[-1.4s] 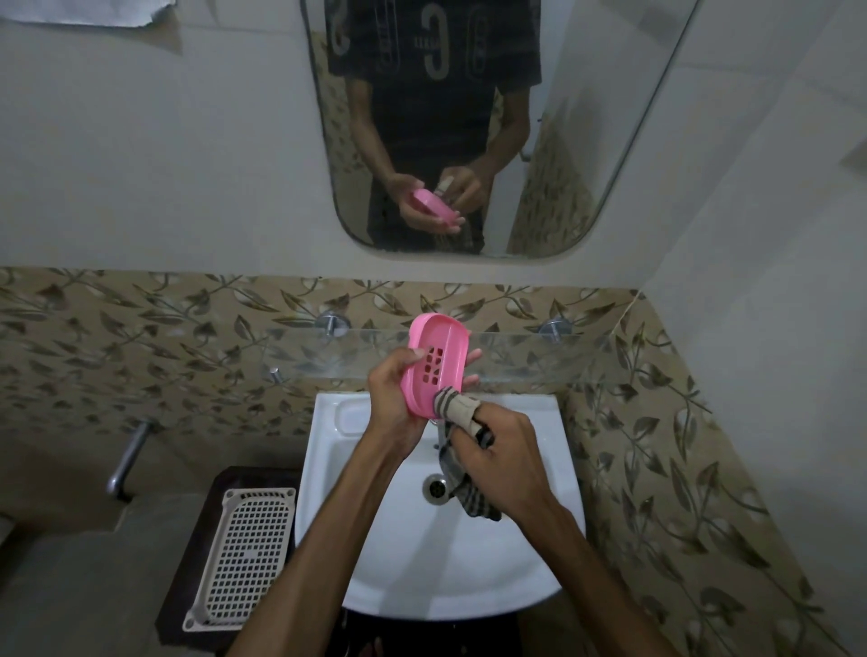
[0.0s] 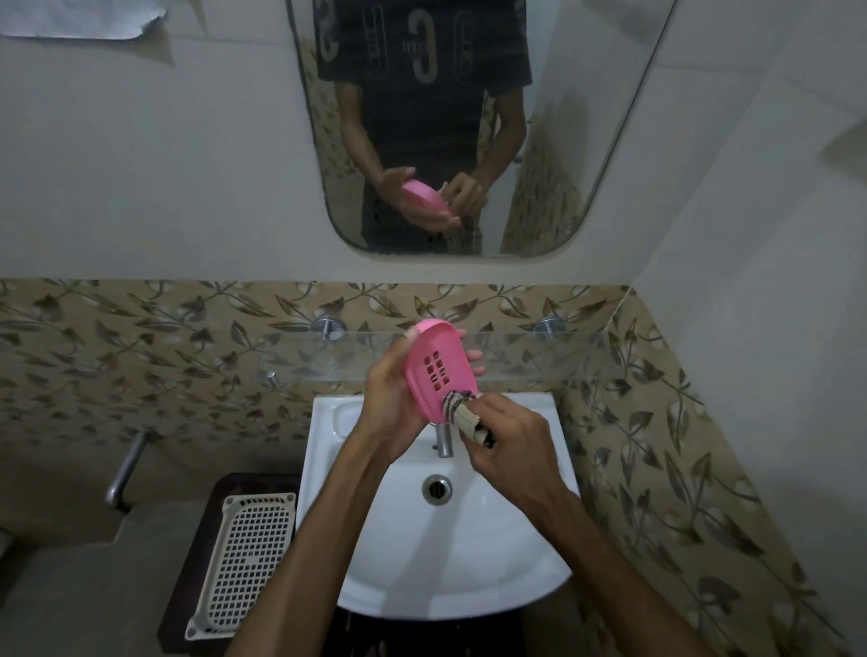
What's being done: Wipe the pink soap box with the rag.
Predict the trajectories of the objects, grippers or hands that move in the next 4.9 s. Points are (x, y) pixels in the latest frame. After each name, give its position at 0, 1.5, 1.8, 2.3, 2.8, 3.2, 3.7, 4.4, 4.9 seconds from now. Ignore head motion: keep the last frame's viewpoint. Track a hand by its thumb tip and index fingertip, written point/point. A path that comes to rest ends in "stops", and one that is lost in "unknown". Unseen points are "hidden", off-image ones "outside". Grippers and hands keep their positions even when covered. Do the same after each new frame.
pink slotted soap box: (439, 370) (433, 370) (427, 367) (425, 366) (425, 381) (427, 373) (428, 372) (428, 372) (428, 380)
checkered rag: (467, 423) (477, 448) (463, 453) (450, 445) (468, 414) (457, 440) (455, 441) (436, 452) (445, 447)
left hand: (419, 335)/(459, 343) (417, 345)/(452, 336) (412, 345)/(446, 335) (415, 348)/(447, 335) (409, 357)/(441, 342) (416, 355)/(445, 331) (413, 349)/(441, 327) (415, 356)/(441, 342) (408, 351)/(440, 350)
right hand: (466, 425)/(466, 409) (474, 418)/(476, 433) (462, 416)/(463, 425) (434, 414)/(440, 395) (456, 417)/(464, 427) (454, 408)/(448, 416) (454, 398)/(448, 399) (420, 422)/(409, 420) (422, 416)/(424, 420)

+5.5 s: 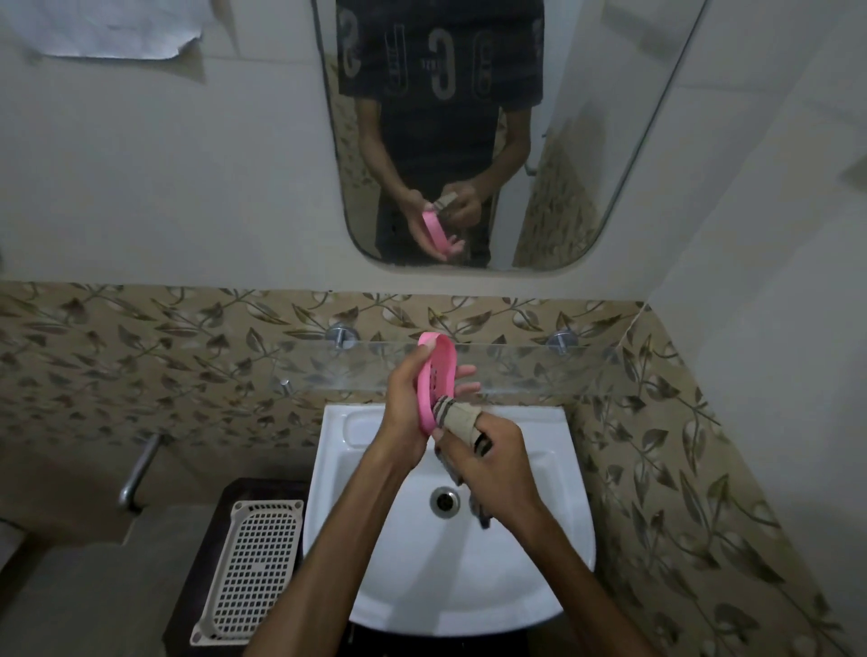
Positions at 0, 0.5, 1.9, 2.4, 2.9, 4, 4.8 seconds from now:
pink slotted soap box: (435, 381) (432, 382) (428, 395) (426, 403) (431, 403) (427, 405) (447, 416)
checkered rag: (462, 443) (456, 439) (470, 454) (498, 439) (479, 448) (463, 442) (497, 432)
left hand: (437, 345)/(458, 357) (431, 355)/(464, 353) (398, 346)/(443, 370) (408, 384)/(444, 377) (411, 394)/(443, 375) (405, 392)/(425, 381) (429, 398)/(427, 400)
right hand: (440, 426)/(435, 427) (436, 424)/(432, 428) (451, 425)/(449, 407) (485, 410)/(483, 419) (474, 407)/(472, 422) (458, 416)/(450, 407) (485, 388)/(482, 397)

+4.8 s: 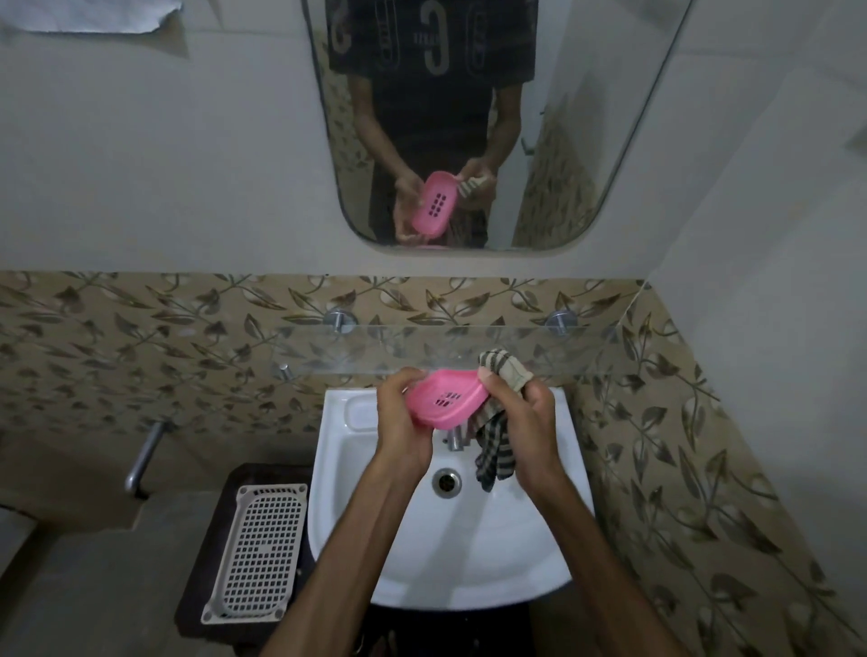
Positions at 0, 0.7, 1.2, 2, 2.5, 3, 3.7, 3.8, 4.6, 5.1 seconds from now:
pink slotted soap box: (446, 398) (441, 412) (440, 397) (432, 388) (430, 388) (441, 382) (448, 379) (442, 379) stops
checkered rag: (496, 413) (484, 433) (466, 435) (480, 418) (467, 435) (471, 428) (495, 423) (498, 421) (489, 431) (479, 433)
left hand: (428, 381)/(426, 383) (452, 382)/(441, 388) (445, 367)/(433, 376) (435, 357)/(419, 365) (434, 358)/(415, 366) (425, 365)/(417, 364) (434, 370)/(441, 360) (424, 372)/(434, 363) stops
right hand: (483, 369)/(481, 378) (471, 400)/(465, 407) (466, 399)/(458, 391) (475, 390)/(470, 387) (465, 396)/(459, 389) (470, 388)/(481, 390) (500, 376)/(495, 379) (492, 386)/(491, 399) (494, 385)/(490, 384) (484, 387)/(477, 388)

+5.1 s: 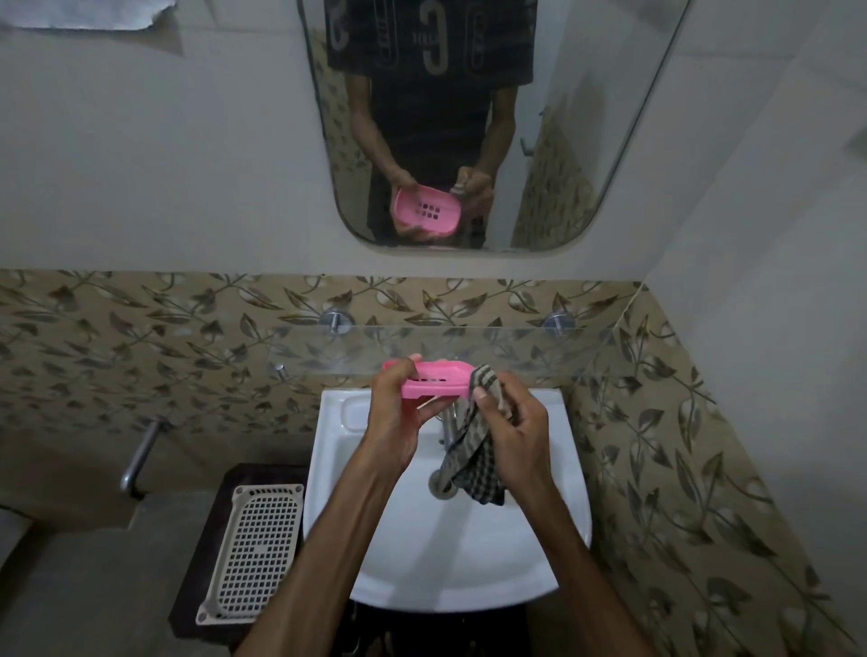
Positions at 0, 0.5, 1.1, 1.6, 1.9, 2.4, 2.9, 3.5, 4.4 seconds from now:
pink slotted soap box: (432, 379) (433, 377) (433, 375) (432, 379) (435, 379) (434, 376) (439, 374) (431, 389) (414, 406)
checkered rag: (474, 435) (479, 428) (465, 422) (473, 426) (456, 425) (449, 422) (456, 438) (483, 441) (471, 443)
left hand: (420, 374)/(428, 363) (425, 377)/(425, 355) (431, 376)/(424, 352) (432, 380)/(420, 355) (436, 379)/(424, 359) (439, 380)/(425, 357) (443, 369)/(429, 358) (416, 398)/(432, 373) (396, 391)/(406, 375)
right hand: (479, 388)/(473, 389) (482, 387)/(476, 384) (466, 394)/(459, 389) (471, 395)/(465, 392) (453, 401)/(445, 392) (447, 400)/(437, 387) (452, 391)/(451, 383) (466, 396)/(470, 401) (466, 407)/(462, 422)

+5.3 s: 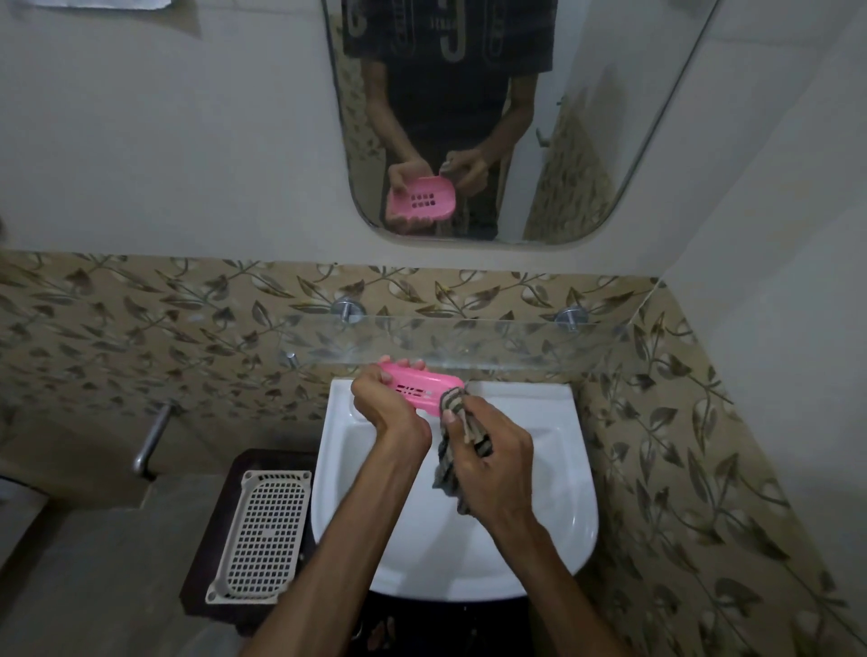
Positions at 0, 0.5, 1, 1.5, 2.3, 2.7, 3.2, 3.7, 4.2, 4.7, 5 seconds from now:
pink slotted soap box: (419, 387) (446, 394) (451, 398) (451, 393) (470, 394) (454, 377) (445, 371) (440, 371) (440, 384) (450, 373) (445, 372)
checkered rag: (458, 443) (496, 432) (486, 453) (449, 451) (476, 445) (486, 423) (473, 436) (451, 465) (478, 431) (485, 448) (478, 437)
left hand: (396, 378)/(396, 361) (421, 378)/(425, 368) (423, 411)/(437, 375) (424, 408)/(443, 377) (455, 384)/(479, 390) (436, 379)/(474, 367) (426, 379)/(468, 357) (428, 387)/(460, 366) (423, 339)/(465, 371) (437, 380)/(465, 340) (437, 379)/(457, 335)
right hand: (457, 408)/(452, 410) (506, 385)/(498, 394) (493, 404)/(489, 396) (440, 434)/(434, 423) (464, 403)/(459, 390) (473, 407)/(474, 408) (465, 416)/(461, 403) (434, 414)/(434, 418) (477, 439)/(462, 416) (478, 398)/(482, 387) (475, 396)/(478, 381)

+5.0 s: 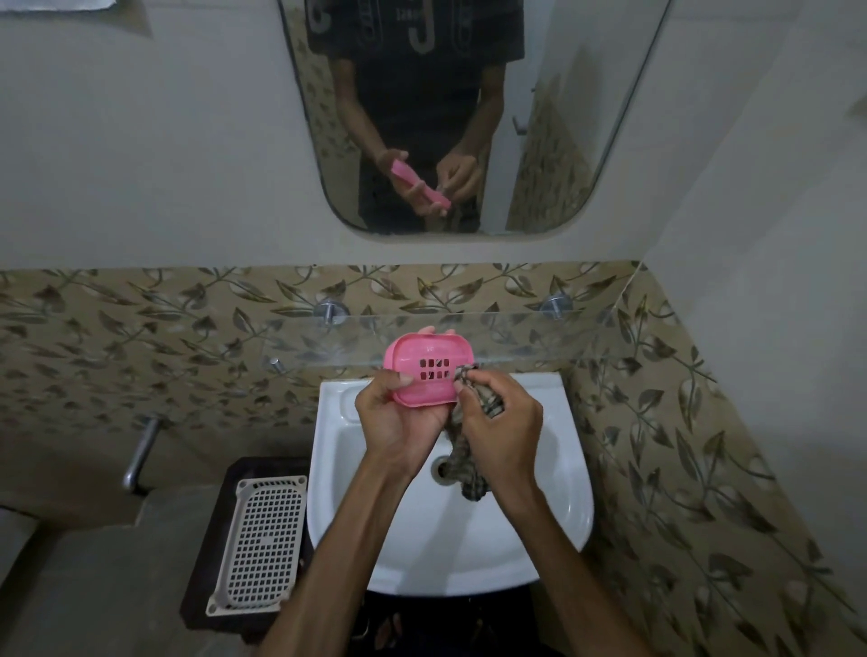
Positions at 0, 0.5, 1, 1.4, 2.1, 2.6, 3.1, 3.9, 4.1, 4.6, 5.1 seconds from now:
pink slotted soap box: (429, 368) (432, 369) (425, 372) (427, 369) (429, 402) (431, 389) (422, 379) (421, 374) (416, 374) (419, 371) (411, 370)
checkered rag: (467, 431) (459, 432) (460, 422) (443, 433) (457, 453) (460, 434) (450, 442) (446, 455) (443, 455) (437, 460) (437, 450)
left hand: (422, 377)/(440, 331) (426, 378)/(443, 332) (421, 372)/(434, 334) (399, 345)/(431, 341) (422, 363)/(445, 381) (423, 376)/(443, 368) (415, 378)/(431, 356) (411, 374)/(438, 351) (405, 374)/(439, 351) (410, 373)/(435, 349) (389, 344)/(432, 347)
right hand: (462, 390)/(464, 375) (454, 391)/(456, 376) (453, 395)/(454, 384) (418, 411)/(425, 386) (446, 440)/(432, 434) (440, 425)/(442, 411) (434, 430)/(433, 422) (428, 413)/(429, 406) (425, 414)/(423, 405) (433, 412)/(430, 403) (423, 420)/(420, 404)

